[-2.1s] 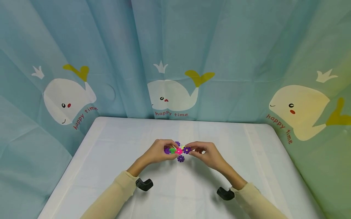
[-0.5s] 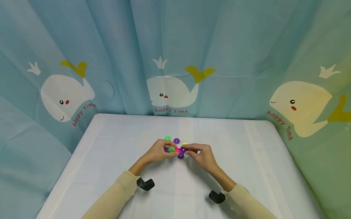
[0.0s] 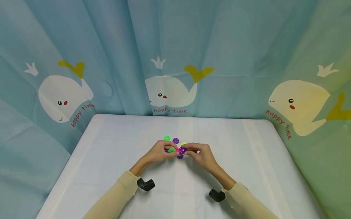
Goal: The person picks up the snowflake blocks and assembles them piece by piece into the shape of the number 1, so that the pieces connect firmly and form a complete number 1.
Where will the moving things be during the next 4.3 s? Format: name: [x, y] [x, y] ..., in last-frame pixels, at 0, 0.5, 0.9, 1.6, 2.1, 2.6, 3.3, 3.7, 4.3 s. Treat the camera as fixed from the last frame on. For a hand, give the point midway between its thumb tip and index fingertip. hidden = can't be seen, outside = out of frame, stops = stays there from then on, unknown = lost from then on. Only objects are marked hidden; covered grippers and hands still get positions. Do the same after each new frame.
multicolored snowflake block chain: [172, 150] [171, 150] [172, 151] [172, 152] [170, 155] [167, 154] [153, 151] [147, 152] [146, 151]
purple snowflake block: [183, 150] [182, 149] [183, 151] [183, 152] [181, 155] [178, 154] [163, 149] [157, 149] [156, 150]
left hand: [185, 153] [184, 153] [185, 152] [187, 152] [187, 157] [183, 156] [169, 151] [162, 151] [163, 152]
right hand: [191, 150] [191, 150] [192, 151] [192, 152] [190, 156] [191, 154] [203, 149] [200, 150] [187, 155]

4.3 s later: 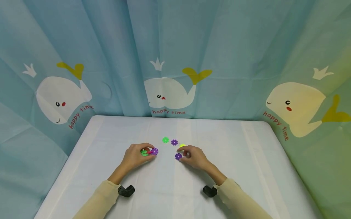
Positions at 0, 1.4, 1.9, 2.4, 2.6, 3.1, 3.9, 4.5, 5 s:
multicolored snowflake block chain: [145, 153] [152, 152] [158, 150] [161, 148] [162, 148] [164, 148] [165, 150] [166, 150] [168, 152]
purple snowflake block: [155, 151] [162, 151] [168, 149] [171, 148] [172, 148] [175, 147] [176, 150] stops
purple snowflake block: [178, 156] [179, 158] [189, 144] [193, 143] [191, 143] [185, 146] [182, 149] [181, 151] [182, 152]
left hand: [162, 153] [169, 153] [175, 150] [178, 150] [179, 149] [181, 149] [182, 152] [182, 153] [184, 155]
right hand: [186, 156] [187, 157] [196, 145] [200, 143] [199, 144] [191, 147] [189, 150] [188, 152] [190, 152]

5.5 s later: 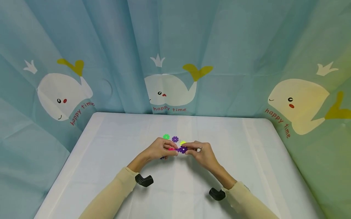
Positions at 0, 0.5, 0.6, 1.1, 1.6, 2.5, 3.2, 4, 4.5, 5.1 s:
multicolored snowflake block chain: [168, 150] [168, 150] [168, 150] [168, 149] [170, 151] [169, 151] [163, 149] [143, 147] stops
purple snowflake block: [177, 149] [177, 150] [177, 150] [176, 149] [177, 151] [176, 151] [169, 149] [149, 146] [146, 146] [147, 147]
purple snowflake block: [183, 149] [182, 151] [182, 151] [181, 150] [182, 151] [181, 151] [174, 149] [153, 144] [150, 146] [151, 146]
left hand: [184, 152] [185, 153] [185, 153] [184, 152] [185, 152] [186, 153] [181, 151] [159, 147] stops
right hand: [190, 150] [190, 151] [190, 151] [189, 150] [191, 152] [191, 151] [193, 148] [196, 144] [190, 143] [190, 145]

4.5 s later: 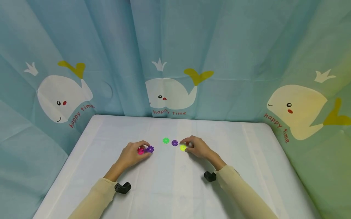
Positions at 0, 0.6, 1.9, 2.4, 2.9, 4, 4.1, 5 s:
multicolored snowflake block chain: [140, 151] [140, 151] [147, 149] [152, 148] [154, 148] [159, 148] stops
purple snowflake block: [146, 150] [146, 151] [153, 147] [158, 146] [160, 146] [165, 147] stops
purple snowflake block: [150, 149] [151, 149] [158, 147] [163, 146] [165, 146] [171, 146] stops
yellow snowflake block: [183, 148] [184, 148] [188, 148] [196, 144] [197, 142] [178, 145] [178, 145] [178, 148]
left hand: [157, 151] [158, 151] [165, 148] [170, 147] [172, 147] [178, 148] [178, 149] [180, 151]
right hand: [190, 147] [190, 148] [195, 148] [203, 144] [203, 143] [185, 145] [185, 146] [185, 148]

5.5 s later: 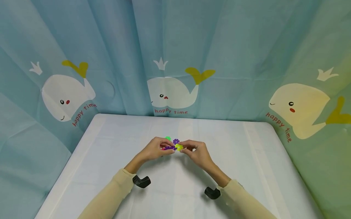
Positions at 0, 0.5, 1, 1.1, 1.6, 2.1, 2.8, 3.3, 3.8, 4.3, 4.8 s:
multicolored snowflake block chain: [163, 148] [163, 148] [164, 150] [164, 150] [162, 152] [162, 152] [146, 149] [141, 149] [138, 150] [140, 150] [142, 149]
purple snowflake block: [168, 148] [168, 148] [169, 149] [169, 149] [169, 151] [168, 151] [152, 147] [147, 147] [144, 147] [146, 148] [148, 148]
purple snowflake block: [173, 148] [173, 148] [174, 149] [174, 149] [174, 150] [173, 151] [156, 147] [152, 147] stops
yellow snowflake block: [179, 147] [179, 147] [180, 148] [180, 148] [179, 150] [178, 151] [161, 146] [156, 146] stops
left hand: [181, 150] [181, 151] [183, 149] [183, 149] [184, 151] [184, 152] [168, 148] [163, 148] stops
right hand: [186, 148] [188, 147] [189, 149] [189, 149] [189, 150] [188, 152] [196, 148] [193, 143] [184, 140] [183, 143] [183, 144]

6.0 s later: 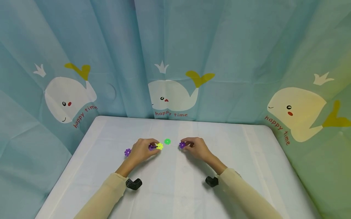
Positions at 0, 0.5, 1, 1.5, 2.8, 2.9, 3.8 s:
multicolored snowflake block chain: [145, 149] [148, 148] [151, 147] [155, 147] [164, 149] stops
purple snowflake block: [151, 147] [154, 146] [157, 146] [161, 146] [166, 149] stops
purple snowflake block: [155, 147] [159, 146] [162, 145] [166, 146] [171, 149] stops
yellow snowflake block: [160, 146] [163, 146] [167, 145] [171, 145] [176, 149] stops
purple snowflake block: [182, 145] [190, 143] [193, 141] [190, 140] [182, 147] stops
left hand: [166, 147] [170, 147] [173, 146] [178, 148] [182, 151] stops
right hand: [189, 145] [197, 143] [200, 141] [196, 142] [189, 148] [189, 149] [187, 151]

